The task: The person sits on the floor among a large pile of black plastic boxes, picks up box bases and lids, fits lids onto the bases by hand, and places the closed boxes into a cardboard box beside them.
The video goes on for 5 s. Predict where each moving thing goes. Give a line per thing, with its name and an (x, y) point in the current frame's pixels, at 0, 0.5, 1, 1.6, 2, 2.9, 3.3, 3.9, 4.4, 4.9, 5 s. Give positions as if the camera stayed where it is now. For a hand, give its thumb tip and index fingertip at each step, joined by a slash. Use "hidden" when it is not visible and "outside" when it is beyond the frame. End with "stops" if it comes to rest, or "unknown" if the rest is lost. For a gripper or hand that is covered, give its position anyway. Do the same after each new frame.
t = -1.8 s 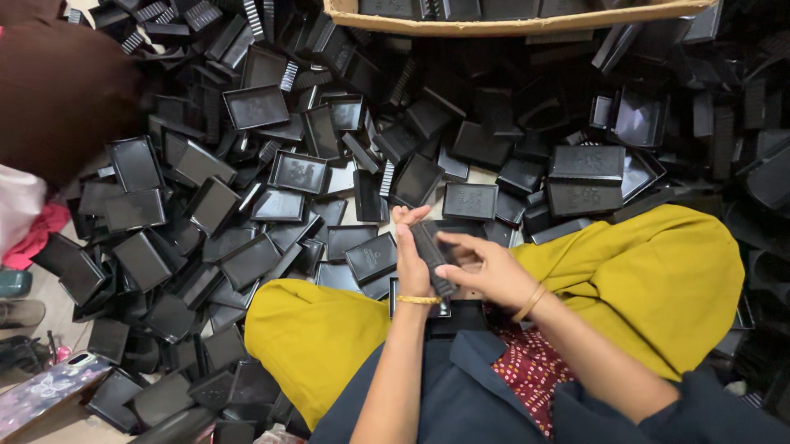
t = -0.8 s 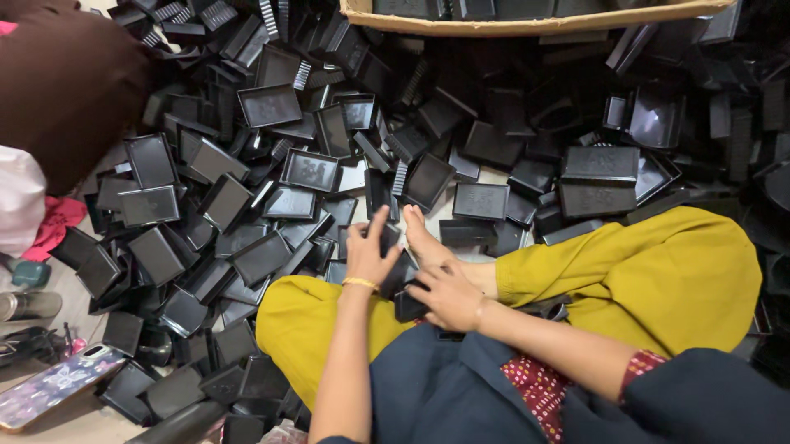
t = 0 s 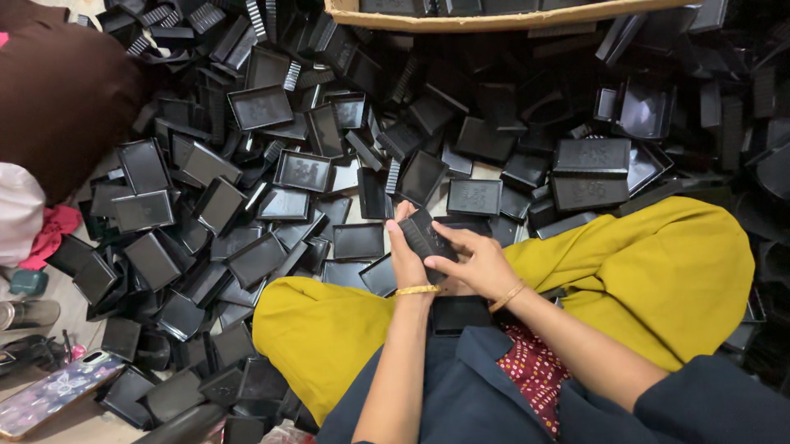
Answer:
black box base: (415, 249) (420, 266) hidden hidden hidden hidden hidden hidden hidden hidden hidden
black box lid: (430, 242) (420, 259) hidden hidden hidden hidden hidden hidden hidden hidden hidden
black box base: (358, 241) (358, 241) (373, 231) (381, 241) (379, 247) (413, 255) (403, 220) hidden hidden hidden hidden
black box lid: (467, 227) (467, 227) (456, 233) (432, 265) (431, 262) (421, 250) (404, 215) hidden hidden hidden hidden
black box base: (380, 276) (380, 276) (380, 276) (380, 276) (380, 276) (380, 276) (380, 276) (366, 244) (389, 249) (410, 255) (410, 258)
black box lid: (474, 197) (474, 197) (474, 197) (474, 197) (474, 197) (474, 197) (474, 197) (469, 222) (413, 244) (416, 250) (414, 254)
left hand: (388, 225)/(408, 205) (385, 225)/(386, 243) (361, 221)/(351, 213) (337, 226)/(365, 206) (334, 233)/(359, 214) (389, 225)/(412, 214) (376, 229)/(377, 234) (367, 247)/(354, 216) (360, 232)/(390, 209) (378, 228)/(396, 226) (385, 228)/(386, 241)
right hand: (432, 264)/(436, 227) (433, 262)/(441, 255) (467, 240)/(452, 206) (435, 279)/(441, 237) (440, 289)/(428, 244) (431, 264)/(423, 239) (421, 226)/(432, 211) (480, 245)/(476, 205) (419, 278)/(420, 228) (432, 257)/(420, 255) (433, 262)/(422, 256)

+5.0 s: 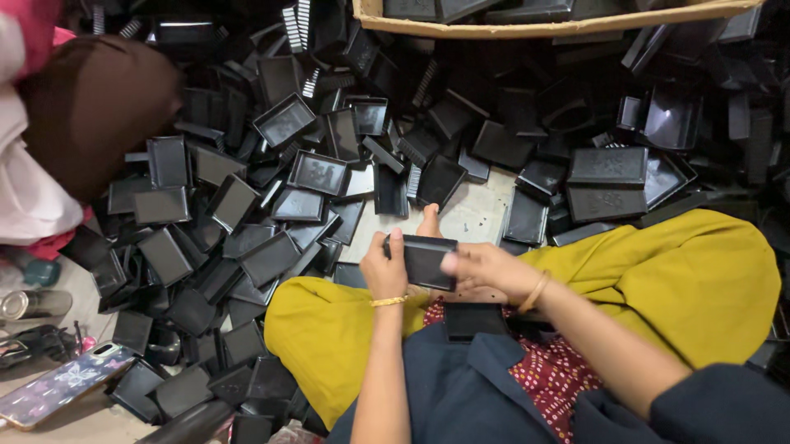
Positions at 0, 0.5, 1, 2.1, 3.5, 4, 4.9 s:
black box base: (425, 263) (482, 1) hidden hidden hidden hidden hidden
black box lid: (426, 258) outside hidden hidden hidden hidden hidden
black box base: hidden hidden hidden (427, 267) (448, 278) (475, 48) hidden
black box lid: hidden hidden hidden (475, 253) (456, 273) (475, 43) hidden
left hand: (397, 230)/(396, 243) (187, 229)/(161, 240) (393, 228)/(363, 191) (411, 256)/(401, 236) (411, 232)/(430, 236) (436, 242)/(429, 219) (407, 230)/(424, 198)
right hand: (445, 267)/(433, 259) (522, 129)/(509, 116) (564, 168)/(598, 120) (489, 284)/(483, 246) (463, 272)/(443, 273) (497, 161)/(489, 144) (453, 285)/(460, 231)

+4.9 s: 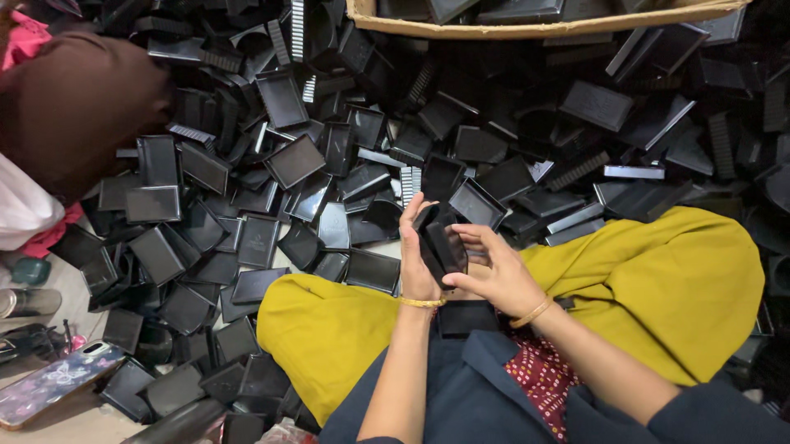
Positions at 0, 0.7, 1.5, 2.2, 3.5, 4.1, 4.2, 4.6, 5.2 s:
black box base: (431, 247) (425, 264) hidden hidden hidden hidden hidden hidden hidden
black box lid: (448, 247) (426, 257) hidden hidden hidden hidden hidden hidden hidden
black box base: hidden hidden (385, 244) (424, 262) (427, 266) hidden hidden hidden hidden
black box lid: (479, 205) (479, 205) (433, 214) (460, 215) (431, 258) hidden hidden hidden hidden
black box base: hidden hidden hidden hidden (377, 208) (384, 188) (387, 197) (386, 231) (443, 252)
black box lid: hidden hidden hidden hidden hidden hidden hidden (510, 156) (453, 250)
left hand: (401, 228)/(418, 197) (387, 226)/(391, 235) (370, 250)/(359, 211) (407, 239)/(420, 219) (402, 227)/(396, 247) (399, 204)/(382, 178) (398, 212)/(382, 190) (360, 210)/(376, 197) (424, 221)/(442, 200)
right hand: (446, 284)/(454, 230) (438, 270)/(451, 248) (444, 235)/(457, 227) (461, 244)/(476, 210) (445, 273)/(438, 263) (478, 158)/(476, 121) (479, 177)/(476, 128) (472, 220)/(486, 173) (452, 263)/(460, 223)

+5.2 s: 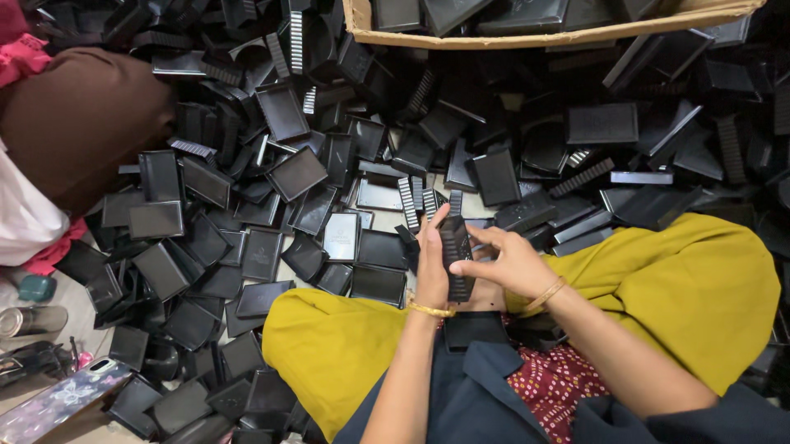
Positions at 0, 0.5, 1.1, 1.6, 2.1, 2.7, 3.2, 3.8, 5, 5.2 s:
black box base: (448, 260) (432, 280) hidden hidden hidden hidden hidden hidden hidden hidden
black box lid: (458, 258) (436, 273) hidden hidden hidden hidden hidden hidden hidden hidden
black box base: (342, 236) (342, 236) (348, 227) (392, 251) (402, 257) (414, 283) hidden hidden hidden hidden
black box lid: (456, 205) (456, 205) (443, 204) (428, 269) (421, 265) (418, 276) hidden hidden hidden hidden
black box base: hidden hidden hidden hidden hidden hidden (411, 242) (382, 270) (411, 197) hidden
black box lid: hidden hidden hidden (460, 223) (460, 223) (460, 223) (464, 221) (438, 217) (412, 190) hidden
left hand: (429, 229)/(446, 207) (396, 234)/(394, 253) (363, 236)/(358, 226) (396, 265)/(380, 234) (374, 245)/(395, 224) (377, 243)/(378, 259) (417, 251)/(407, 247) (337, 257)/(363, 238) (372, 233)/(373, 234) (361, 217)/(350, 213)
right hand: (458, 271)/(464, 229) (440, 288)/(445, 270) (453, 230)/(442, 175) (426, 289)/(431, 229) (423, 279)/(429, 235) (428, 287)/(427, 259) (471, 211)/(484, 194) (430, 233)/(448, 223) (450, 200)/(454, 199) (436, 149)/(431, 145)

